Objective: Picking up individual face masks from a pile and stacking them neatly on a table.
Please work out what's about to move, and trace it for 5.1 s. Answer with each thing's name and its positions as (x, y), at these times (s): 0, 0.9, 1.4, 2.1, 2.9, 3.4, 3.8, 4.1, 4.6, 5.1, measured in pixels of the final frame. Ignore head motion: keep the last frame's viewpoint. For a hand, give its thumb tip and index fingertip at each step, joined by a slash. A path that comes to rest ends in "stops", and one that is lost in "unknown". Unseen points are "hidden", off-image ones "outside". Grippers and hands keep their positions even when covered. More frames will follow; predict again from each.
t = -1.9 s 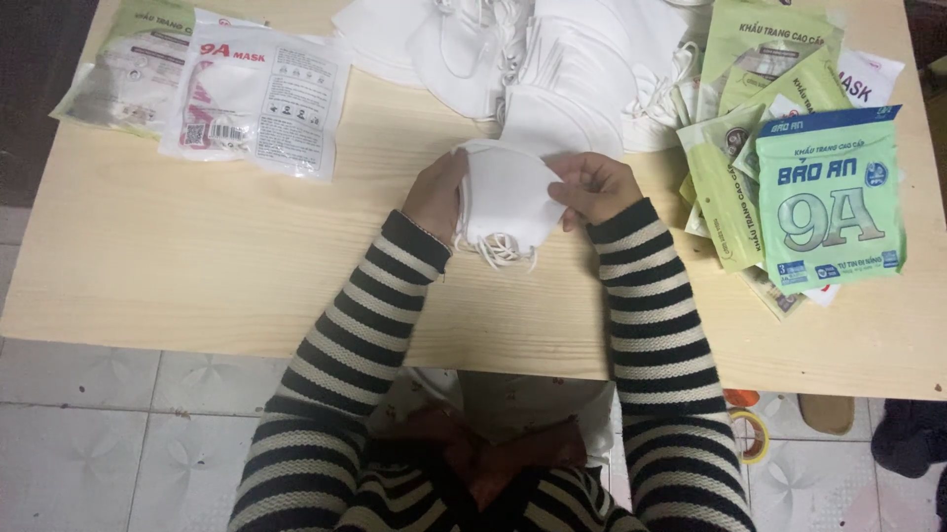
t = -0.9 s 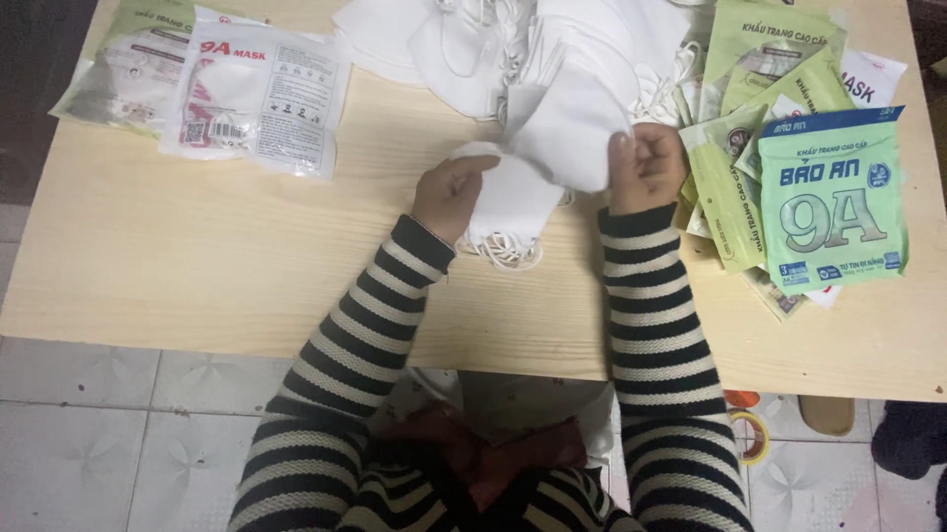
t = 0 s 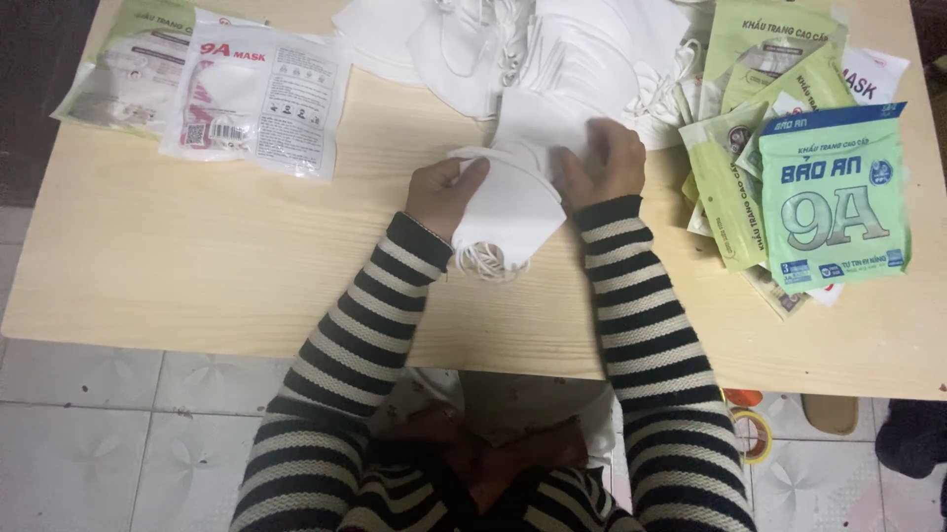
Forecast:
stack of white face masks: (506, 210) (509, 202) (513, 203) (499, 205) (514, 202) (510, 200) (506, 193) (500, 186) (518, 199) (514, 194)
white face mask: (547, 130) (513, 193) hidden hidden hidden hidden hidden hidden hidden hidden
white face mask: hidden (570, 123) (569, 132) (573, 145) (520, 194) hidden hidden hidden hidden hidden
white face mask: hidden hidden hidden hidden (565, 126) (566, 126) (575, 133) (607, 123) (528, 195) hidden
left hand: (483, 168)/(480, 169) (473, 162)/(476, 171) (474, 160)/(479, 167) (478, 156)/(477, 158) (483, 162)/(489, 163) (482, 156)/(485, 153) (471, 153)/(470, 144) (465, 149)/(472, 137) (484, 150)/(496, 148) (479, 154)/(485, 146)
right hand: (561, 150)/(594, 119) (548, 164)/(554, 162) (592, 142)/(624, 117) (596, 138)/(614, 135) (577, 153)/(606, 120) (580, 150)/(601, 124) (613, 129)/(617, 133) (660, 131)/(669, 131) (557, 162)/(563, 159) (592, 144)/(635, 111)

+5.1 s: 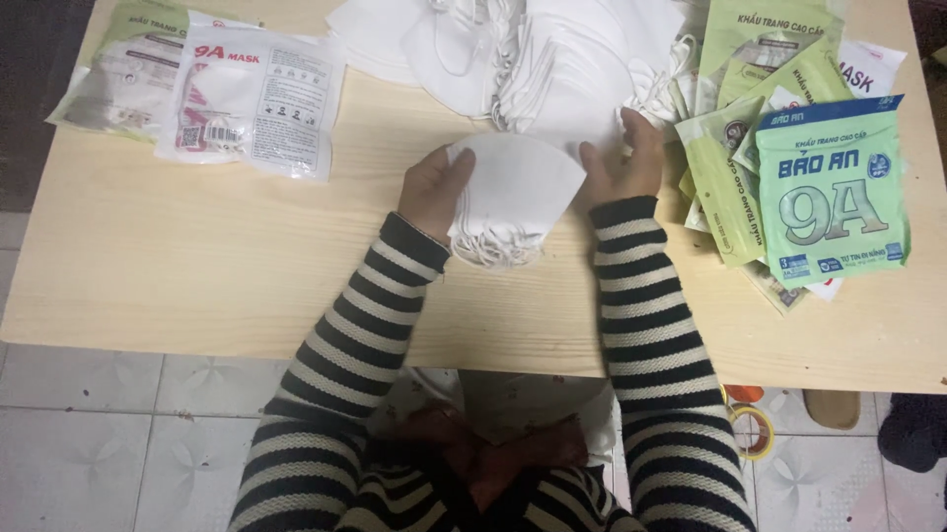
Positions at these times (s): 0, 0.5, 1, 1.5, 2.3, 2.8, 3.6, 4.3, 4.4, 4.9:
white face mask: (577, 100) (562, 118) (548, 174) (513, 191) hidden hidden hidden hidden hidden hidden
white face mask: hidden hidden hidden hidden (558, 115) (594, 94) (513, 191) hidden hidden hidden
left hand: (474, 155)/(481, 146) (478, 160)/(484, 155) (469, 167)/(471, 164) (477, 156)/(481, 151) (477, 158)/(483, 150) (478, 159)/(481, 151) (477, 159)/(478, 154) (480, 161)/(486, 164) (480, 161)/(490, 157) (480, 163)/(488, 151)
right hand: (588, 143)/(631, 110) (584, 144)/(598, 144) (566, 144)/(573, 141) (556, 149)/(560, 151) (585, 145)/(623, 130) (650, 121)/(664, 118) (557, 184)/(560, 176) (562, 149)/(605, 116) (567, 147)/(602, 123) (605, 129)/(619, 132)

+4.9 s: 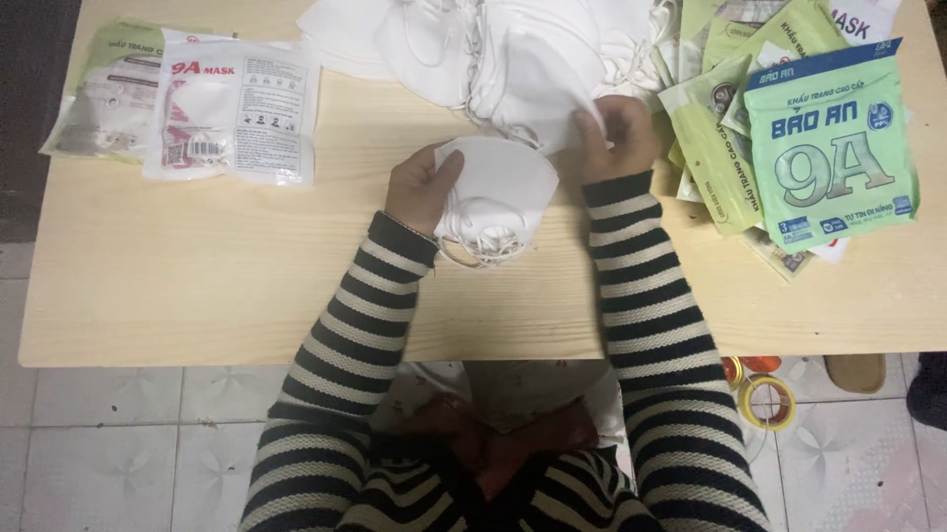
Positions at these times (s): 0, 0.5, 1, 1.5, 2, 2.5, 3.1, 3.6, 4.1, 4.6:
white face mask: (545, 95) (556, 138) (494, 177) (532, 159) (501, 187) hidden hidden hidden hidden hidden
white face mask: hidden hidden hidden hidden (530, 84) (538, 86) (501, 179) hidden hidden hidden
white face mask: hidden hidden hidden hidden hidden hidden hidden (541, 80) (533, 92) (497, 171)
left hand: (457, 156)/(465, 143) (458, 155)/(460, 173) (446, 156)/(455, 141) (456, 149)/(458, 138) (461, 162)/(446, 123) (462, 171)/(476, 155) (461, 162)/(457, 164) (469, 165)/(458, 163) (448, 153)/(447, 155) (445, 141)/(458, 146)
right hand: (580, 109)/(595, 111) (596, 121)/(611, 109) (532, 156)/(537, 150) (568, 128)/(577, 123) (566, 116)/(578, 107) (575, 105)/(580, 108) (533, 163)/(537, 162) (542, 120)/(562, 98) (585, 88)/(587, 91) (522, 133)/(533, 128)

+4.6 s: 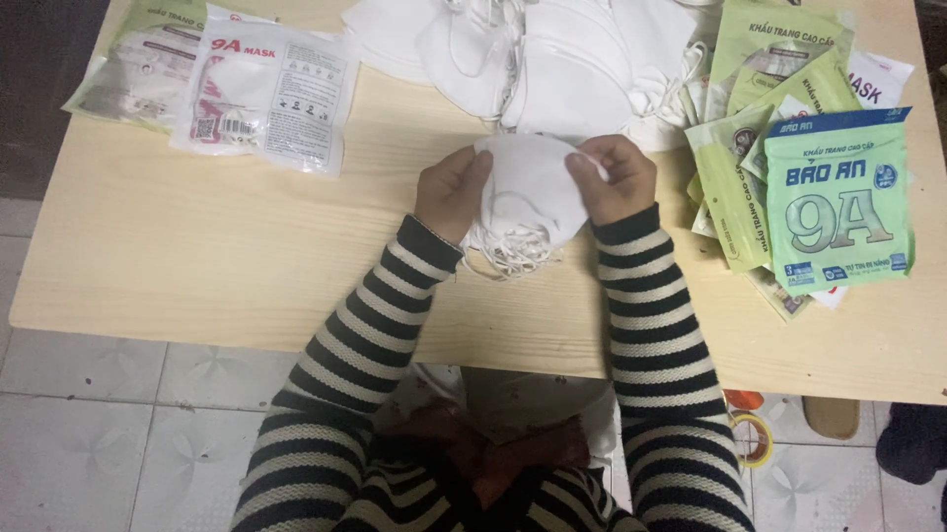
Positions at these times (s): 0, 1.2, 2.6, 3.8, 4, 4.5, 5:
white face mask: (574, 96) (612, 100) (526, 178) hidden hidden hidden hidden
white face mask: hidden hidden (556, 98) (540, 171) (526, 183) hidden hidden
white face mask: hidden hidden hidden hidden (566, 88) (584, 114) (546, 181)
right hand: (564, 151)/(575, 148) (670, 117)/(681, 121) (581, 132)/(590, 132) (569, 156)/(581, 152) (565, 158)/(570, 159) (619, 126)/(628, 124) (565, 159)/(575, 153)

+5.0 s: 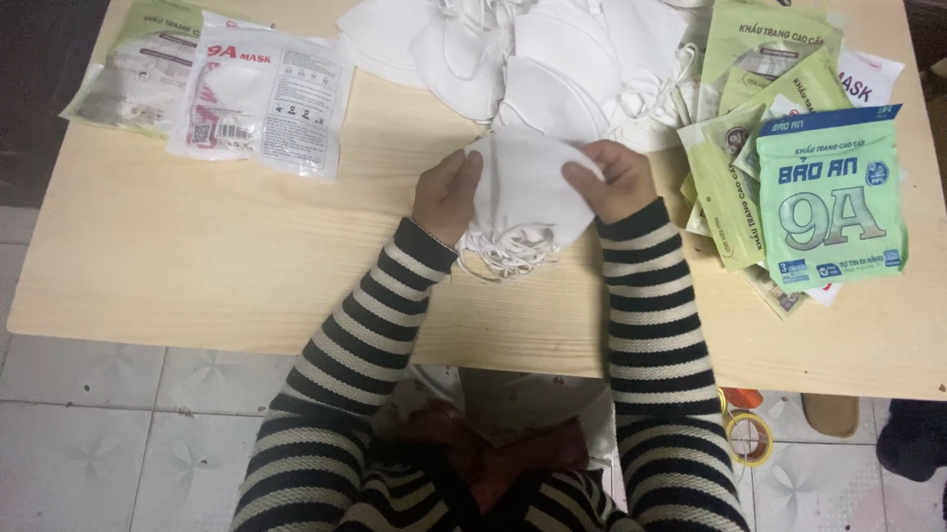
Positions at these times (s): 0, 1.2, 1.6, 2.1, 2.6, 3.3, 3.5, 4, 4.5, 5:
stack of white face masks: (521, 199) (373, 228) (375, 234) (419, 139) (391, 135) (390, 183) (405, 192) (395, 191) (422, 188) (433, 190)
white face mask: hidden hidden hidden hidden hidden (521, 120) (515, 126) (462, 166) (427, 184) hidden
left hand: (474, 163)/(477, 159) (327, 211)/(327, 200) (328, 215)/(333, 208) (373, 108)/(375, 110) (337, 101)/(330, 136) (337, 146)/(356, 146) (362, 158)/(380, 158) (368, 165)/(387, 165) (381, 162)/(400, 163) (386, 154)/(406, 151)
right hand: (556, 162)/(566, 155) (457, 179)/(499, 144) (465, 188)/(503, 159) (495, 177)/(529, 158) (503, 172)/(519, 166) (542, 132)/(569, 88) (541, 123)/(553, 116) (483, 141)/(493, 142) (501, 144)/(508, 148) (573, 102)/(583, 101)

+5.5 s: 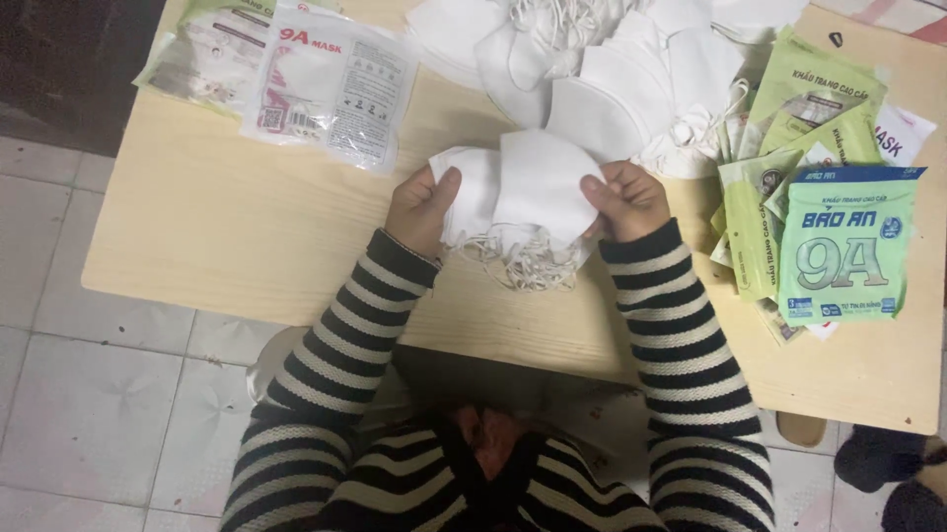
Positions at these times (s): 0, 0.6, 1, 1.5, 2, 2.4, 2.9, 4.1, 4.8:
stack of white face masks: (479, 195) (493, 201) (494, 199) (480, 189) (482, 191) (493, 197) (493, 213) (504, 222) (488, 208)
white face mask: (545, 182) (505, 201) hidden hidden hidden hidden hidden hidden hidden
white face mask: (595, 115) (595, 115) (591, 121) (601, 132) (525, 186) (506, 197) hidden hidden hidden
white face mask: hidden hidden hidden hidden hidden hidden (612, 109) (612, 109) (594, 121)
left hand: (456, 166)/(467, 163) (468, 175)/(477, 174) (459, 170)/(469, 171) (446, 163)/(456, 162) (453, 161)/(460, 160) (464, 170)/(472, 169) (479, 188)/(485, 190) (493, 193)/(494, 192) (465, 175)/(468, 164)
right hand: (587, 181)/(591, 181) (543, 195)/(549, 198) (604, 154)/(642, 119) (643, 134)/(658, 133) (560, 176)/(573, 157) (545, 187)/(552, 173) (532, 191)/(544, 181) (542, 187)/(549, 186) (595, 167)/(622, 142)

